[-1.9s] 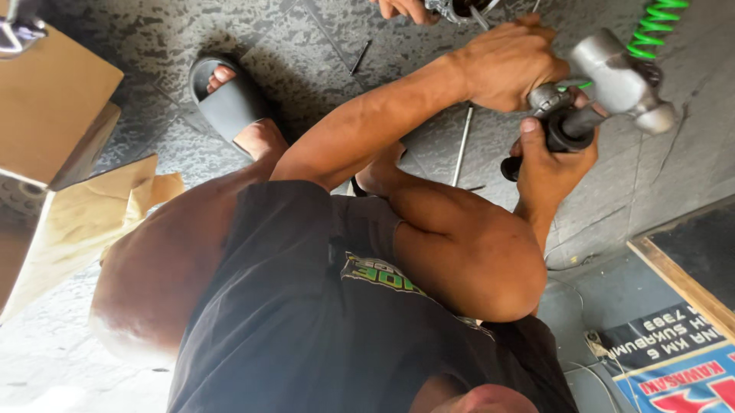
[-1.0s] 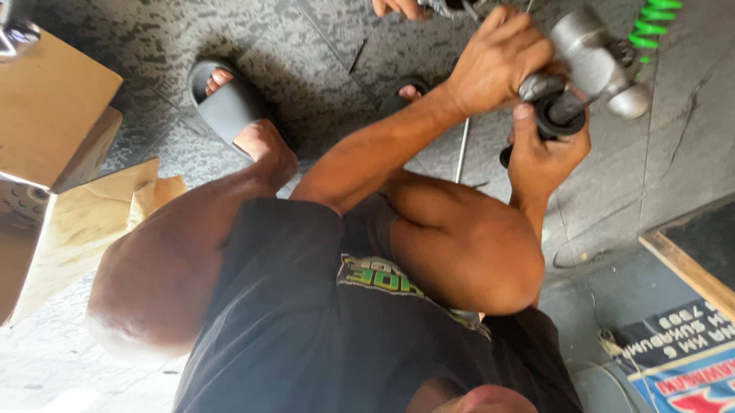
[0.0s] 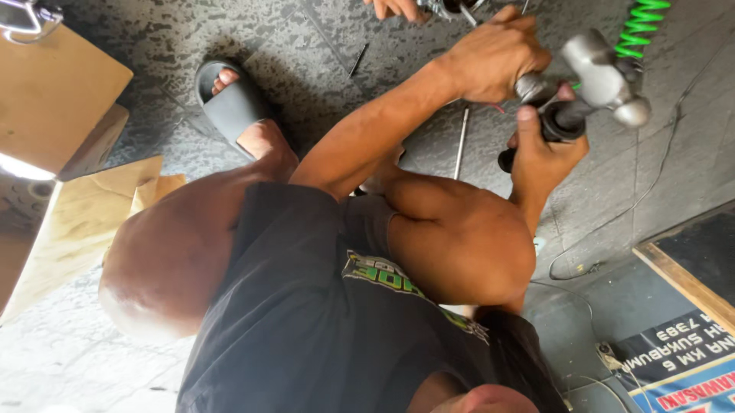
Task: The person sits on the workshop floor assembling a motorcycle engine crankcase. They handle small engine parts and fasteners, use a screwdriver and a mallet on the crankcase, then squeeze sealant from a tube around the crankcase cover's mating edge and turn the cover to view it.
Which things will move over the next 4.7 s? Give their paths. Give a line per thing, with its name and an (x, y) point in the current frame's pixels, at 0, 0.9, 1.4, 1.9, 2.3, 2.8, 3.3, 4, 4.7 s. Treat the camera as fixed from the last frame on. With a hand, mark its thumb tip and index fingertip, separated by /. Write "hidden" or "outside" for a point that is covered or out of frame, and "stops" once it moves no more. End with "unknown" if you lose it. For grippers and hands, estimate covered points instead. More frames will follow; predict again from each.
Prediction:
ball-peen hammer with black handle: (577, 109) (569, 122) (583, 132) (564, 110) (513, 124) (379, 126) stops
metal impact screwdriver: (510, 63) (510, 50) (504, 62) (499, 57) (427, 98) (391, 60) (364, 69) stops
aluminium engine cover with rocker arms: (459, 5) (459, 5) (459, 5) (459, 5) (459, 5) (459, 5) outside (507, 83) (401, 320)
left hand: (519, 88)/(527, 72) (555, 59)/(535, 51) (531, 80)/(545, 61) (508, 78)/(514, 45) (435, 103)/(429, 95) (406, 15)/(409, 15) outside (416, 2)/(493, 15) (351, 81)/(449, 89)
right hand: (527, 114)/(558, 94) (530, 132)/(550, 121) (545, 140)/(557, 134) (526, 103)/(534, 102) (503, 115)/(504, 114) (487, 14)/(494, 2) outside (563, 73)/(577, 28) (452, 236)/(489, 161)

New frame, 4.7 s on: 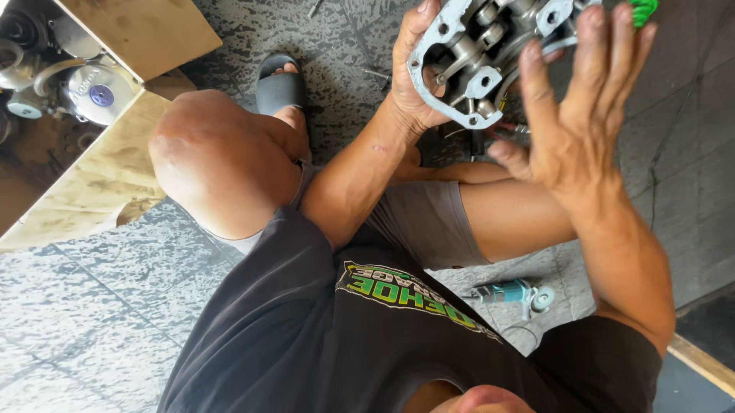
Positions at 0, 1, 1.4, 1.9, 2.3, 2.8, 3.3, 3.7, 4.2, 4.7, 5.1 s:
aluminium engine cover with rocker arms: (494, 41) (541, 72) (561, 95) (508, 13) outside (494, 28) (468, 6) outside outside outside outside
left hand: (426, 1)/(495, 8) (470, 42)/(558, 51) (522, 48)/(610, 68) (484, 8)/(551, 16) (440, 2)/(501, 5) (464, 68)/(536, 54) (447, 47)/(514, 47) (400, 30)/outside (408, 15)/outside outside outside
right hand: (492, 145)/(527, 50) (647, 38)/(638, 59) (602, 25)/(600, 28) (609, 1)/outside outside outside outside outside outside outside outside

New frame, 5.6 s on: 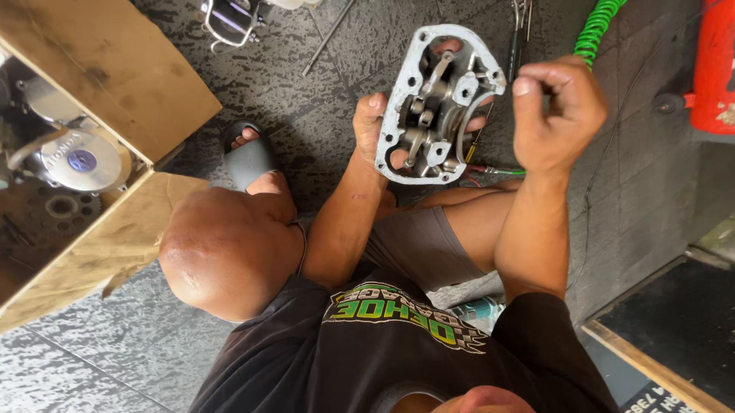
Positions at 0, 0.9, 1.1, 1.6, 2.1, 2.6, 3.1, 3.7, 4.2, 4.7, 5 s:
aluminium engine cover with rocker arms: (439, 106) (436, 102) (439, 103) (477, 137) (485, 146) stops
white ThreeBond sealant tube: hidden hidden (726, 36) (640, 139) (627, 139) (635, 139) (659, 147) (645, 150) stops
left hand: (377, 96)/(458, 58) (370, 99)/(445, 46) (373, 100)/(449, 47) (416, 136)/(485, 75) (435, 152)/(491, 91) (432, 143)/(495, 81) (423, 148)/(506, 81) (433, 150)/(499, 88) stops

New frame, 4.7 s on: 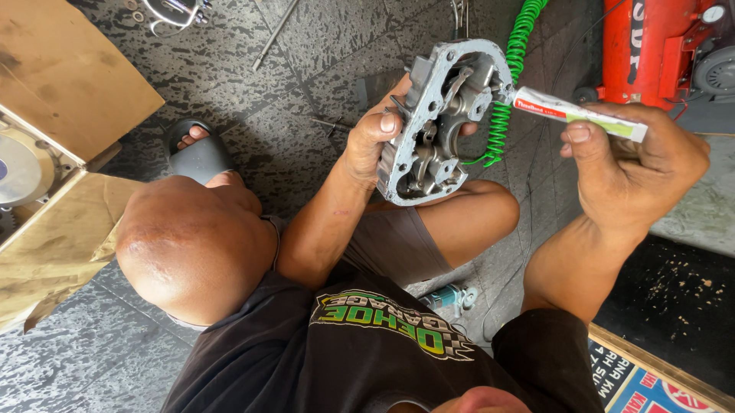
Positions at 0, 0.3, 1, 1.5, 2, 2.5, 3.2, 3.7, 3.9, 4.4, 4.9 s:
aluminium engine cover with rocker arms: (441, 122) (441, 122) (443, 121) (442, 120) (447, 123) (446, 124) (450, 115) (450, 112) (452, 105) (451, 98) (446, 94)
white ThreeBond sealant tube: (579, 115) (577, 116) (582, 100) (581, 91) (580, 76) (551, 82) (489, 158) (495, 146) (479, 167) (466, 190) (455, 203)
left hand: (392, 123)/(451, 68) (393, 124)/(453, 68) (396, 122)/(457, 69) (396, 123)/(456, 68) (407, 124)/(457, 59) (413, 123)/(461, 52) (412, 119)/(450, 55) (414, 118)/(450, 54) (414, 111)/(446, 52) (414, 105)/(438, 47) (412, 101)/(429, 43)
right hand: (575, 115)/(586, 115) (574, 116)/(586, 115) (578, 103)/(592, 99) (577, 91)/(591, 90) (580, 84)/(595, 76) (551, 89)/(566, 85) (488, 162)/(513, 150) (497, 156)/(516, 142) (478, 174)/(503, 163) (461, 187)/(487, 181) (457, 200)/(478, 187)

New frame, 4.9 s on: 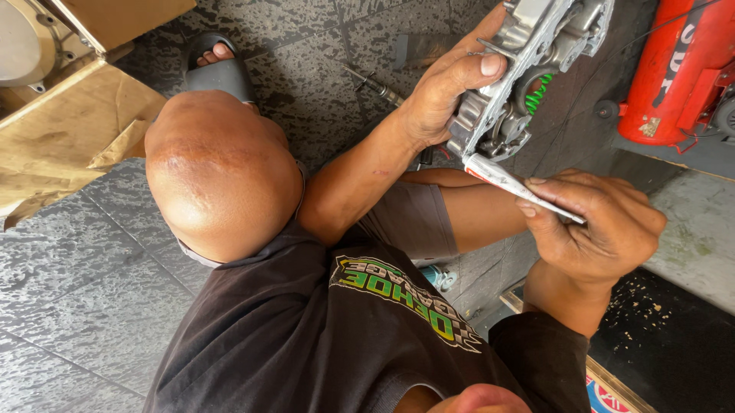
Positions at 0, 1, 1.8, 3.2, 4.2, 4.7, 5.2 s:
aluminium engine cover with rocker arms: (528, 69) (511, 75) (503, 84) (494, 90) stops
white ThreeBond sealant tube: (520, 189) (521, 187) (520, 191) (530, 193) (541, 190) (578, 171) (572, 177)
left hand: (495, 68)/(521, 6) (482, 62)/(519, 22) (477, 68)/(516, 36) (458, 81)/(505, 29) (451, 88)/(508, 38) (450, 86)/(512, 24) (451, 89)/(513, 28)
right hand: (524, 186)/(550, 177) (521, 186)/(546, 179) (520, 191)/(543, 187) (541, 189)/(554, 190) (543, 191)/(553, 192) (577, 175)/(585, 176) (577, 174)/(584, 177)

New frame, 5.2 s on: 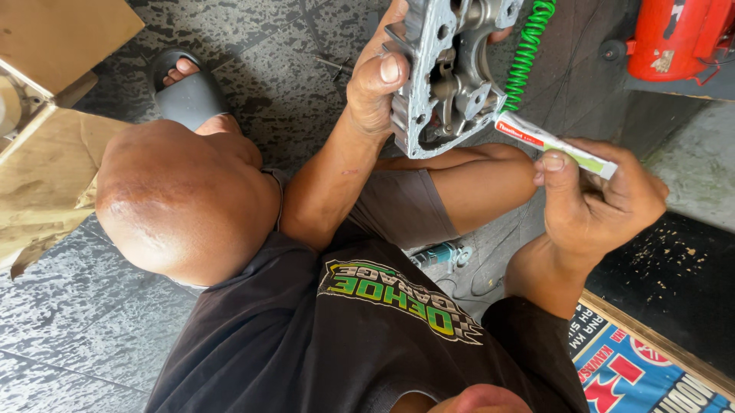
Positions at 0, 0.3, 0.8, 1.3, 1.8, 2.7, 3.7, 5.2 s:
aluminium engine cover with rocker arms: (451, 65) (451, 66) (452, 64) (451, 58) (474, 48) (489, 48) (491, 42) (475, 45)
white ThreeBond sealant tube: (555, 145) (547, 153) (544, 149) (521, 163) (494, 160) (510, 146) (532, 117) (488, 169)
left hand: (399, 72)/outside (395, 71)/outside (396, 68)/outside (398, 61)/outside (422, 69)/outside (435, 66)/outside (434, 68)/outside (422, 61)/outside
right hand: (559, 140)/(568, 143) (551, 146)/(561, 148) (544, 151)/(558, 149) (517, 169)/(534, 165) (495, 157)/(514, 148) (505, 156)/(527, 145) (532, 123)/(555, 109) (484, 168)/(514, 157)

